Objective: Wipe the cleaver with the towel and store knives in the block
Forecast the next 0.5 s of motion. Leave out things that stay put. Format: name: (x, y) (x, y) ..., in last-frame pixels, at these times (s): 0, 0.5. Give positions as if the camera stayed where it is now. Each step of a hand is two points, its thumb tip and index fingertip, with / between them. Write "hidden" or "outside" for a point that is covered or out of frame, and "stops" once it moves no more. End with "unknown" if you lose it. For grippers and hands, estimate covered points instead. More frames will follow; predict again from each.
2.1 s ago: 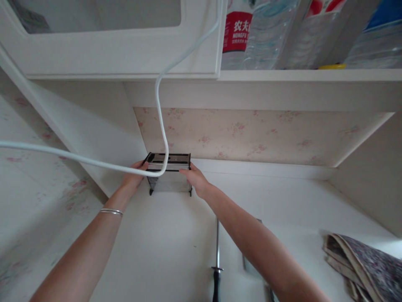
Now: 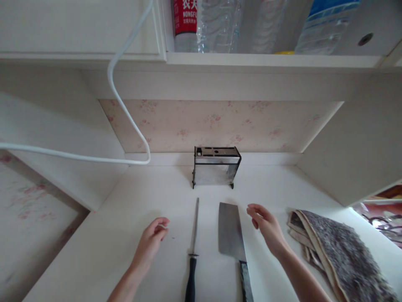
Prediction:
left hand: (169, 229)/(170, 222) (171, 245)/(173, 248)
right hand: (248, 209)/(247, 207) (249, 223)/(253, 238)

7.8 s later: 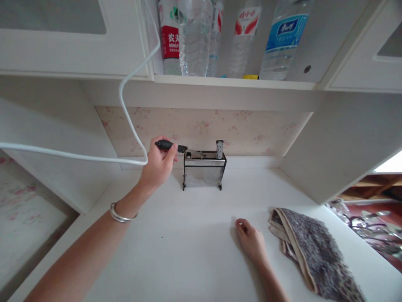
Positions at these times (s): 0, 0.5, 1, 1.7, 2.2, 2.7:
cleaver with marbled handle: (219, 154) (219, 154) (219, 154) (219, 154) (219, 154) (228, 154)
honing steel with black handle: (183, 149) (198, 126) (206, 143) (205, 149) (205, 150) (214, 151)
left hand: (178, 146)/(169, 140) (197, 112)/(191, 106) (210, 132)/(208, 127) (206, 148)/(202, 138) (183, 167)/(183, 163) (195, 167)/(194, 161)
right hand: (238, 223)/(236, 224) (238, 223)/(236, 223) (239, 221)/(236, 222) (237, 222)/(236, 222) (228, 169)/(230, 165) (230, 160)/(230, 160)

